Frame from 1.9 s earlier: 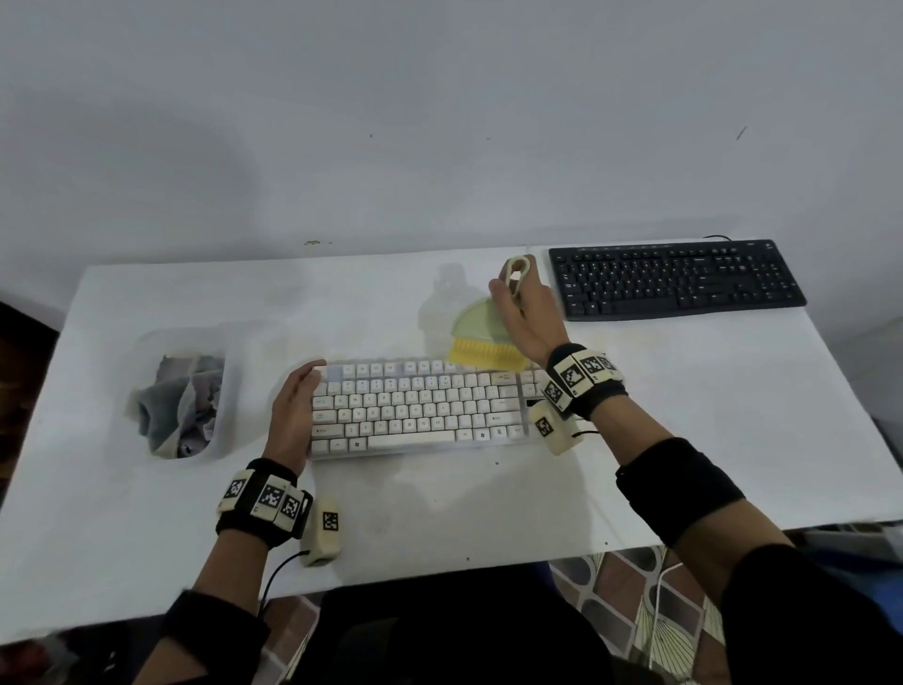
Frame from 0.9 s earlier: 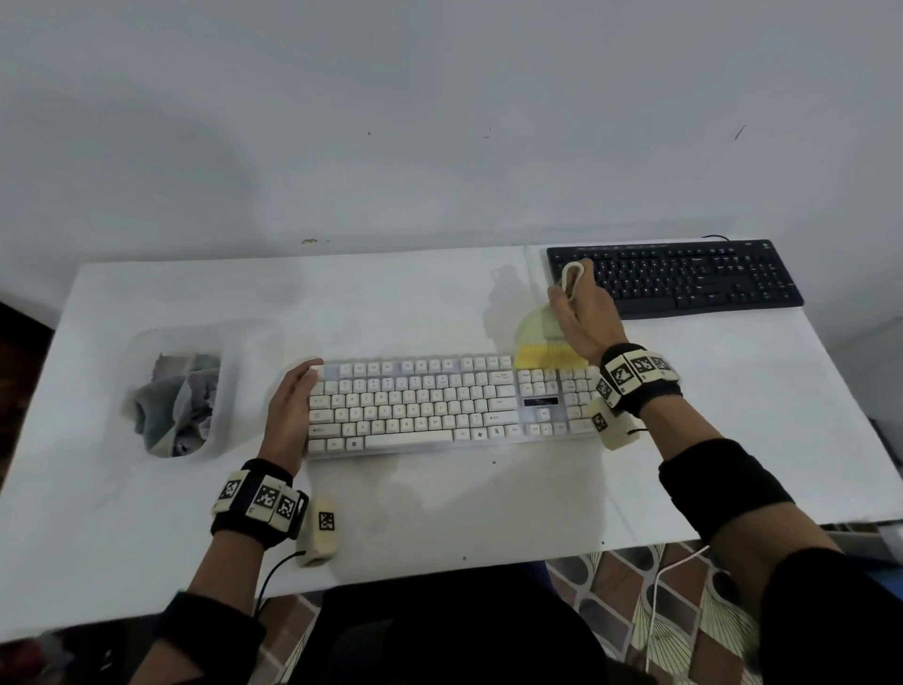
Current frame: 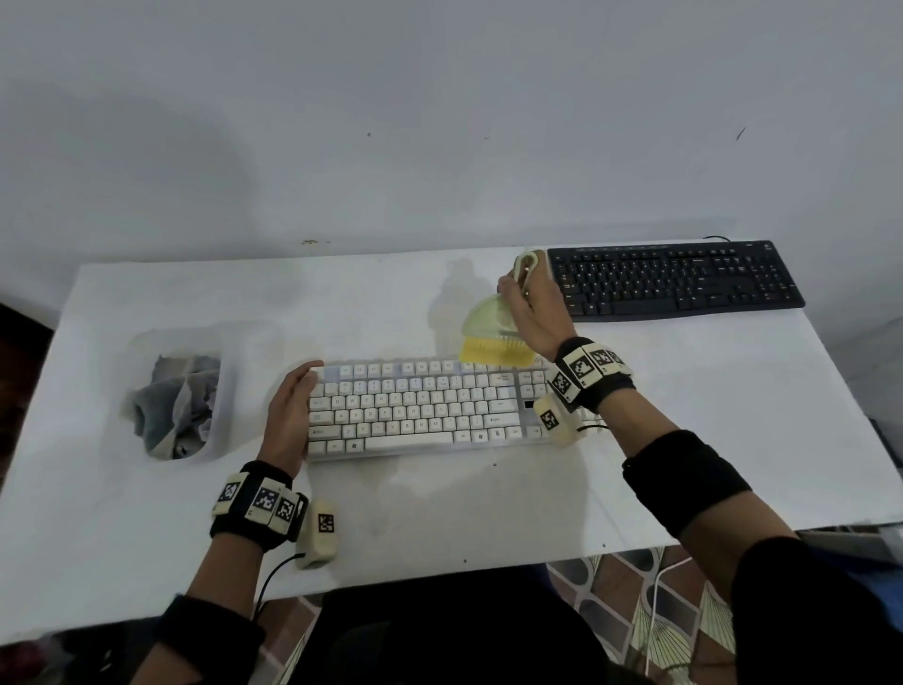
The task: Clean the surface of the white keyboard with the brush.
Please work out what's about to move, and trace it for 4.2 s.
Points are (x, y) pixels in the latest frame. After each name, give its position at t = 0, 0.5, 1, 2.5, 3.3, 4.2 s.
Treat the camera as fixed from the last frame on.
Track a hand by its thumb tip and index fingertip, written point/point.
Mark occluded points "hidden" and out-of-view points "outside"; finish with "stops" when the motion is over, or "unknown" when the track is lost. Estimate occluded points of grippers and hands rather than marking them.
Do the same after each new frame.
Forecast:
pale green hand brush with yellow bristles: (499, 322) (565, 327) (570, 324) (579, 328) (319, 362) (359, 367)
left hand: (312, 375)/(323, 364) (311, 376)/(322, 366) (313, 375)/(323, 364) (313, 376)/(323, 366) (269, 371)/(321, 371) (265, 368)/(323, 367)
right hand: (506, 279)/(518, 282) (572, 285)/(582, 283) (581, 283)/(592, 280) (586, 290)/(596, 288) (307, 333)/(320, 325) (344, 340)/(349, 329)

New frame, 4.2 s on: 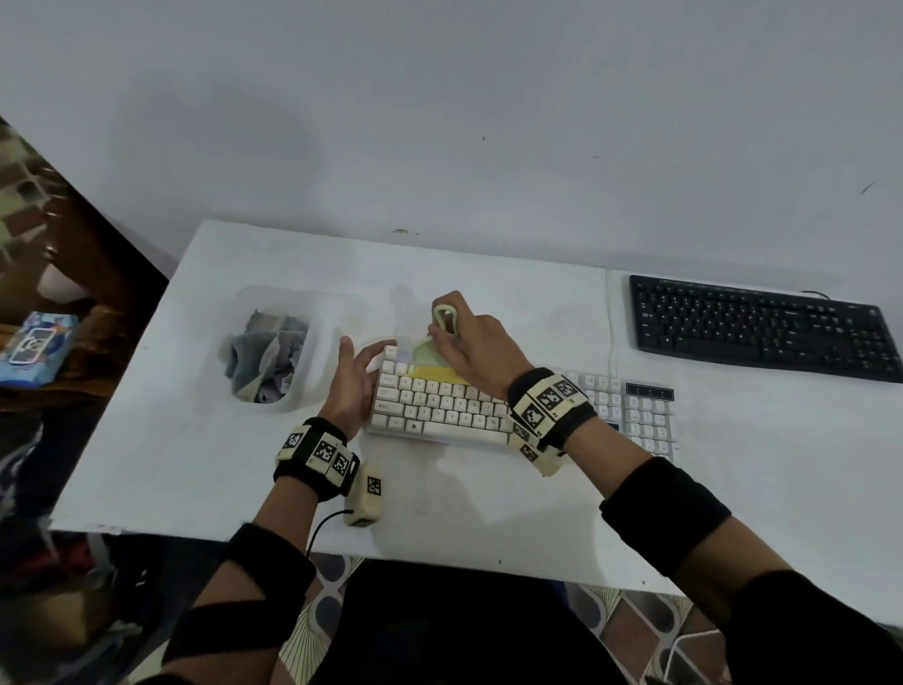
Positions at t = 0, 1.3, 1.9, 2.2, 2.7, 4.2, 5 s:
pale green hand brush with yellow bristles: (439, 352) (478, 353) (485, 360) (513, 360) (485, 299) (475, 349) (517, 348)
white keyboard: (519, 408) (519, 408) (519, 408) (519, 408) (520, 351) stops
left hand: (347, 338)/(396, 348) (361, 342)/(395, 348) (388, 352)/(398, 347) (389, 346)/(395, 346) (384, 300)/(394, 298) (379, 305)/(399, 301) (378, 313)/(398, 301)
right hand: (431, 324)/(437, 315) (479, 325)/(488, 320) (489, 331)/(498, 328) (518, 330)/(527, 327) (493, 270)/(501, 268) (473, 364)/(470, 362) (526, 357)/(518, 357)

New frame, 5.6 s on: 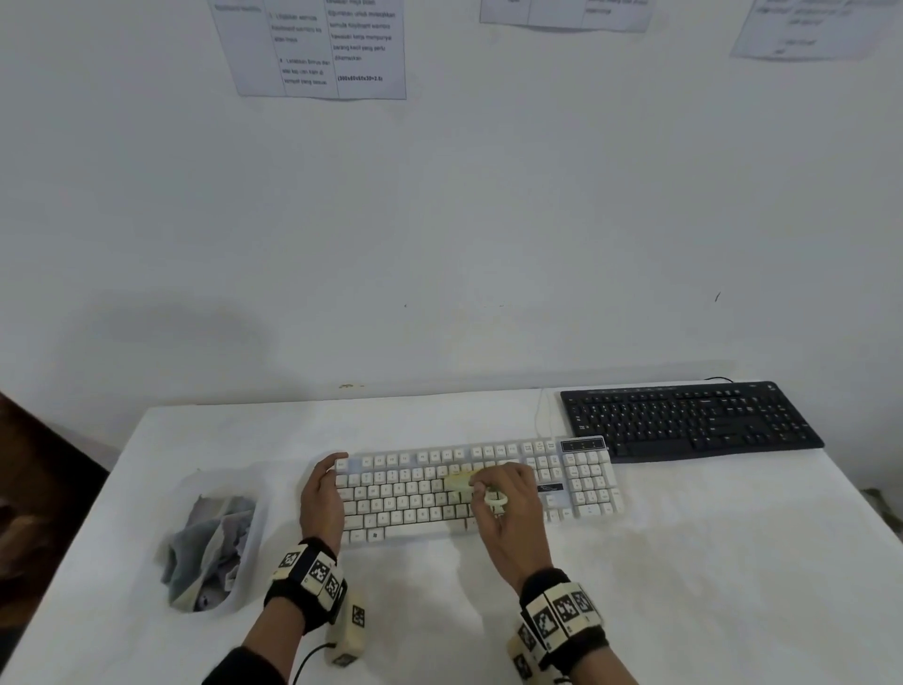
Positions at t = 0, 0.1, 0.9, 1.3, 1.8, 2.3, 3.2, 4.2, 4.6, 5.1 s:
pale green hand brush with yellow bristles: (473, 484) (450, 489) (503, 483) (491, 485) (502, 476) (519, 476) (561, 468) (595, 461) stops
right hand: (478, 491)/(472, 495) (460, 496)/(455, 501) (517, 485)/(510, 489) (508, 485)/(501, 489) (517, 479)/(512, 483) (541, 478)/(534, 481) (584, 466)/(580, 471) (617, 452)/(614, 460) (610, 455)/(608, 461) (621, 453)/(619, 459)

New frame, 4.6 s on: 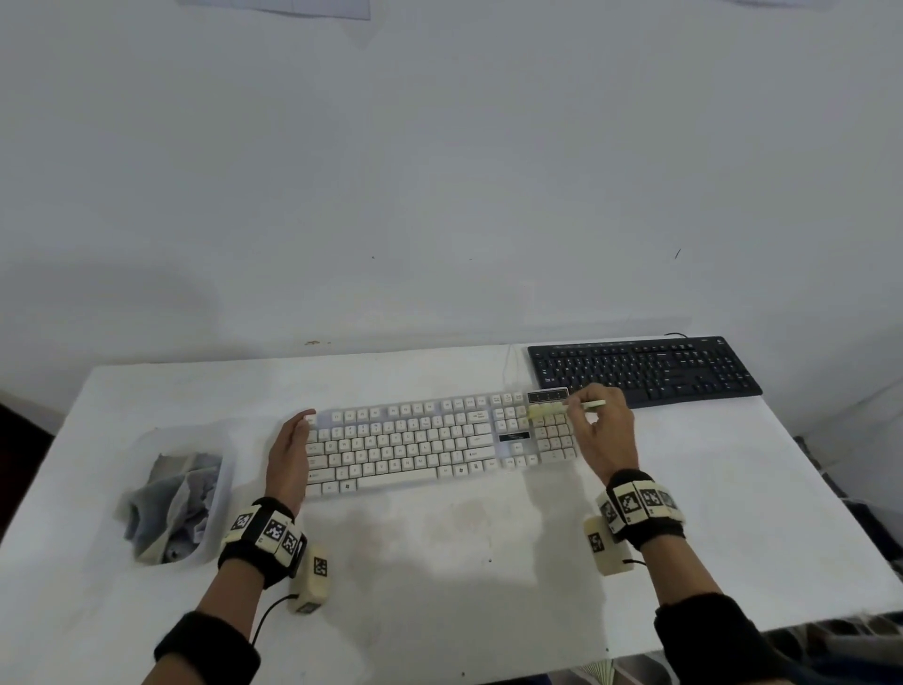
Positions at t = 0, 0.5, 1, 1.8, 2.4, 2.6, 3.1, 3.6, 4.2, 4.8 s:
pale green hand brush with yellow bristles: (556, 408) (561, 407) (555, 382) (335, 434) (320, 437) (334, 442) (388, 429) (409, 425) (393, 421) (402, 426)
left hand: (302, 423)/(316, 414) (303, 422)/(315, 413) (295, 419)/(319, 416) (266, 419)/(312, 413) (264, 422)/(312, 417) (266, 421)/(312, 415) stops
right hand: (574, 402)/(571, 407) (584, 401)/(581, 405) (549, 374)/(552, 380) (336, 412)/(342, 421) (324, 412)/(335, 431) (334, 416)/(347, 427) (393, 400)/(402, 412) (412, 399)/(421, 413) (398, 394)/(413, 417) (408, 401)/(416, 414)

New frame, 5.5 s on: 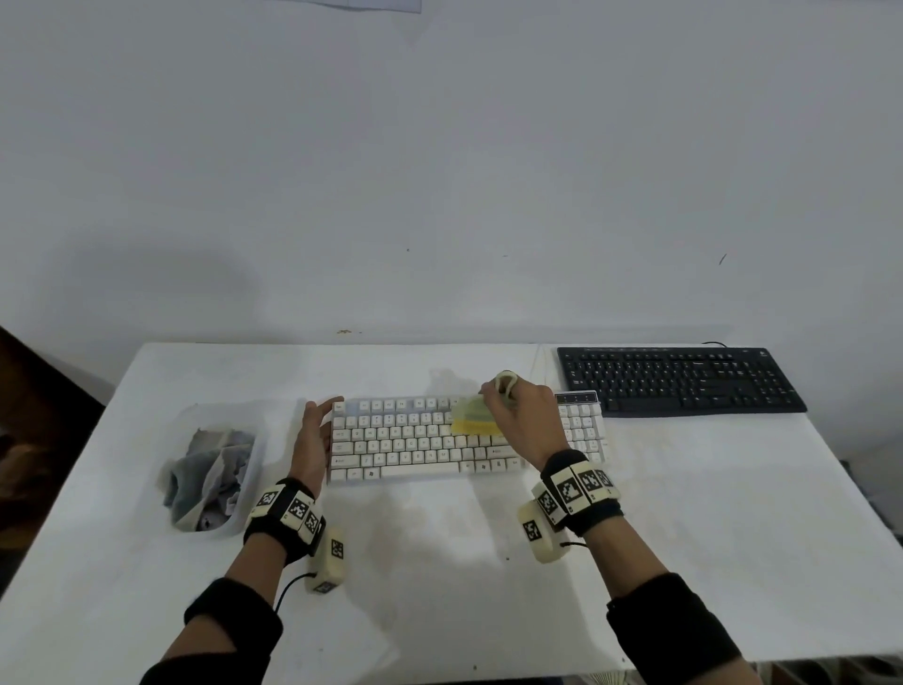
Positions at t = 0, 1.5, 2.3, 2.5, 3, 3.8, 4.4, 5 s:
pale green hand brush with yellow bristles: (478, 411) (499, 435) (548, 432) (531, 437) (545, 432) (590, 421) (600, 428) (616, 414)
left hand: (316, 404)/(344, 402) (323, 439)/(330, 428) (319, 433)/(336, 429) (324, 449)/(332, 428) (323, 443)/(333, 423) (326, 443)/(329, 426) (322, 443)/(334, 426) (326, 459)/(334, 426)
right hand: (488, 385)/(498, 405) (512, 414)/(516, 429) (556, 404)/(569, 430) (542, 414)/(547, 430) (557, 411)/(563, 427) (606, 401)/(610, 417) (614, 405)/(623, 421) (628, 397)/(634, 415)

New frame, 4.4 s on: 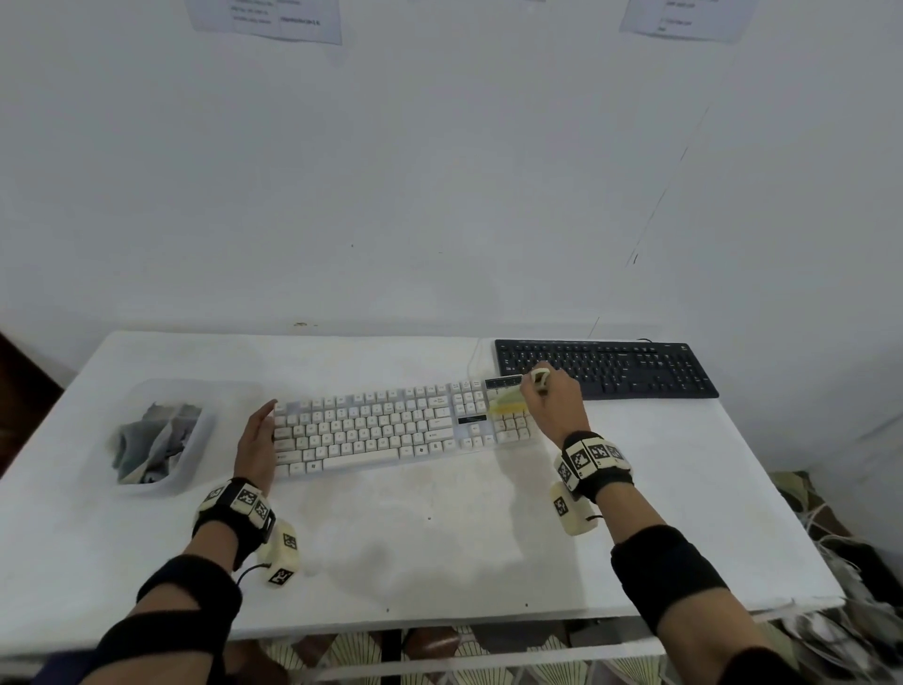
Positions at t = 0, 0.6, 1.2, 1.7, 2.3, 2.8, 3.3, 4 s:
pale green hand brush with yellow bristles: (514, 398) (526, 385) (450, 390) (274, 440) (274, 437) (288, 433) (307, 430) (337, 421)
left hand: (267, 417)/(279, 401) (269, 430)/(279, 402) (273, 431)/(279, 403) (231, 414)/(276, 405) (232, 414)/(276, 406) (235, 418)/(277, 407) stops
right hand: (526, 378)/(532, 392) (537, 370)/(541, 385) (456, 371)/(460, 392) (277, 438)/(273, 433) (279, 422)/(279, 426) (290, 415)/(298, 429) (309, 411)/(320, 427) (343, 394)/(354, 414)

